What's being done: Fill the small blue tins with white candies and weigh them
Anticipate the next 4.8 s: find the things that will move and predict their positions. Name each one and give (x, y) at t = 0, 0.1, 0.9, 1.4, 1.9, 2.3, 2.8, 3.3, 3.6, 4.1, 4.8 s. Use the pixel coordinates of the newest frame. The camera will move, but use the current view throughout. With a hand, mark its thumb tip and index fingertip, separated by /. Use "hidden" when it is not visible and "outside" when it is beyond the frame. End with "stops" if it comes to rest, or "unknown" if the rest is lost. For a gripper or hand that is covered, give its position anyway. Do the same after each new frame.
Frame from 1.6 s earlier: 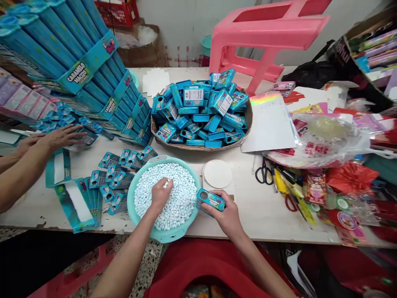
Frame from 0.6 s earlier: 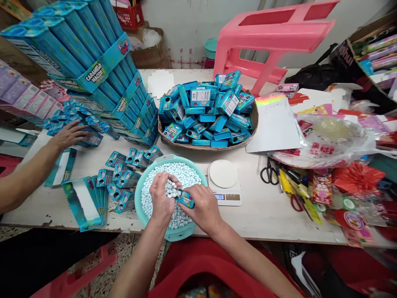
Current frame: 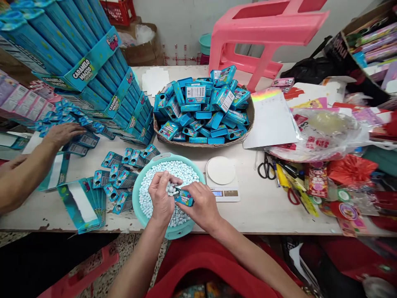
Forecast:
small blue candy tin: (183, 198) (184, 196) (184, 200) (196, 200) (190, 200) (182, 200) (182, 200) (181, 200) (182, 197) (222, 173) (225, 166)
left hand: (169, 172)/(172, 180) (169, 172)/(172, 180) (155, 174)/(163, 175) (181, 178)/(177, 179) (164, 179)/(166, 182) (163, 177)/(165, 184) (164, 173)/(167, 183) (165, 173)/(170, 184) (171, 169)/(174, 182) (183, 141)/(184, 136) (195, 146)/(194, 135)
right hand: (179, 200)/(182, 190) (179, 199)/(183, 190) (181, 205)/(185, 193) (194, 205)/(198, 193) (187, 205)/(191, 196) (179, 204)/(182, 195) (178, 202)/(182, 192) (179, 202)/(182, 192) (181, 199)/(184, 189) (227, 171)/(230, 164) (233, 170)/(241, 157)

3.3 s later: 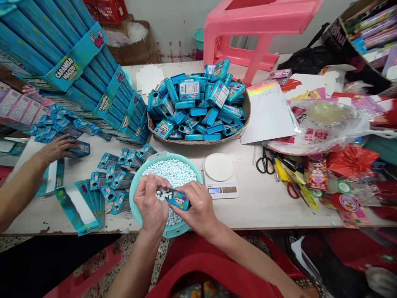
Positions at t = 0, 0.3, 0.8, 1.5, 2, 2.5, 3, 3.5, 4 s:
small blue candy tin: (178, 199) (179, 196) (219, 171) (221, 164) (224, 166) stops
small blue candy tin: hidden hidden hidden (188, 134) (195, 213) (195, 198) (176, 197) (177, 194) (179, 192)
left hand: (156, 173)/(162, 184) (162, 168)/(166, 181) (177, 139)/(178, 134) (188, 144)/(187, 133) (171, 176)/(166, 170) (173, 173)/(172, 179) (151, 174)/(154, 177) (155, 169)/(159, 176) (159, 166)/(163, 172)
right hand: (173, 201)/(176, 191) (175, 198)/(178, 188) (222, 168)/(225, 161) (227, 167)/(235, 153) (194, 223)/(196, 208) (192, 204)/(196, 193) (172, 201)/(173, 191) (172, 199)/(173, 188) (174, 196)/(175, 185)

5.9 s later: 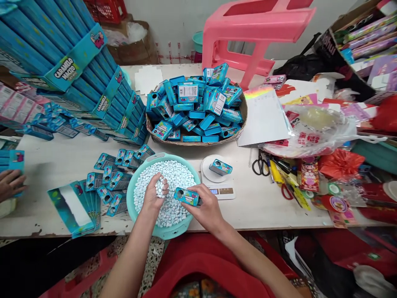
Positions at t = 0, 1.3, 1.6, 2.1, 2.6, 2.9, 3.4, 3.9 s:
small blue candy tin: (187, 197) (182, 192) (181, 193) (231, 193) (250, 195) (251, 195) (254, 194) (254, 190)
left hand: (163, 174)/(163, 179) (162, 169)/(166, 176) (165, 166)/(168, 173) (185, 177)/(182, 174) (181, 171)/(178, 169) (225, 162)/(224, 163) (223, 159)/(221, 158) (191, 172)/(189, 168)
right hand: (184, 202)/(186, 191) (176, 198)/(178, 186) (178, 199)/(180, 186) (227, 199)/(233, 188) (247, 199)/(252, 190) (249, 198)/(254, 190) (252, 197)/(256, 189) (251, 193)/(255, 185)

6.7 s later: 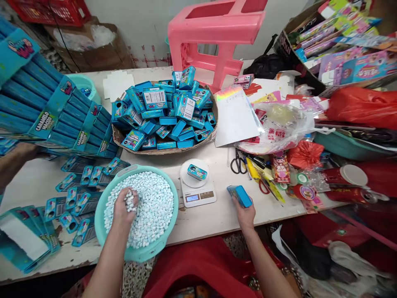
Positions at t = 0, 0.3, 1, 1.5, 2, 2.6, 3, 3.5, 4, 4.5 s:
small blue candy tin: (197, 172) (197, 172) (163, 205) (184, 188) (198, 171) stops
small blue candy tin: hidden hidden hidden hidden (173, 126) (163, 177) (191, 201) (168, 212) (141, 223) (142, 220)
left hand: (133, 190)/(135, 190) (132, 190)/(134, 192) (129, 182)/(136, 196) (143, 186)/(141, 189) (183, 128)/(177, 125) (153, 185)/(155, 183) (154, 204)/(154, 196) (144, 191)/(144, 196) (108, 203)/(114, 207) (109, 198)/(115, 208)
right hand: (234, 197)/(245, 193) (209, 189)/(223, 176) (157, 213)/(156, 200) (182, 192)/(183, 181) (202, 176)/(208, 164) (189, 188)/(190, 173) (193, 196)/(197, 188) (162, 218)/(168, 206) (138, 228)/(139, 216) (136, 228)/(138, 214)

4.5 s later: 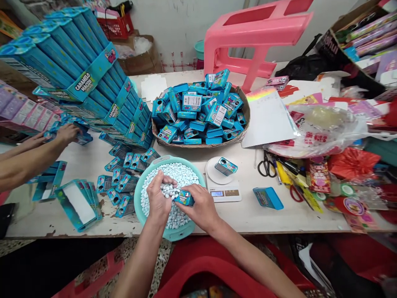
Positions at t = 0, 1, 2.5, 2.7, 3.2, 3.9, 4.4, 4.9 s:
small blue candy tin: (183, 198) (186, 195) (194, 201) (182, 198) (177, 199) (179, 194) (181, 193) (247, 196)
left hand: (162, 172)/(165, 182) (169, 170)/(174, 175) (172, 178)/(171, 183) (160, 177)/(162, 182) (156, 175)/(159, 181) (159, 170)/(164, 179) (152, 164)/(156, 175) (222, 162)/(222, 163)
right hand: (178, 203)/(180, 192) (179, 200)/(183, 188) (190, 207)/(193, 194) (182, 203)/(181, 192) (172, 202)/(173, 191) (174, 199)/(175, 187) (179, 200)/(181, 187) (246, 199)/(248, 190)

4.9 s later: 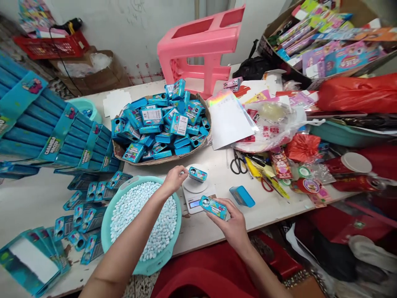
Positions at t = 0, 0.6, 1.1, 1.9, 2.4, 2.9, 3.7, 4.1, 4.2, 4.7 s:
small blue candy tin: (197, 175) (197, 175) (197, 175) (177, 173) (152, 228) (174, 237) (154, 232) (115, 254) (84, 268) (63, 261)
small blue candy tin: (213, 207) (227, 201) (231, 203) (219, 188) (198, 178) stops
left hand: (188, 175)/(188, 176) (193, 171)/(198, 169) (163, 192)/(162, 192) (176, 179)/(171, 172) (146, 238)/(141, 224) (150, 213)/(153, 210) (140, 245)/(141, 220) (100, 272)/(99, 253) (69, 286)/(62, 277) (65, 261)/(52, 264)
right hand: (211, 212)/(213, 201) (227, 202)/(230, 193) (229, 205)/(233, 197) (214, 191)/(218, 183) (182, 208)/(187, 185) (171, 252)/(173, 236) (148, 244)/(152, 225) (122, 276)/(122, 240) (130, 267)/(129, 238) (186, 215)/(191, 202)

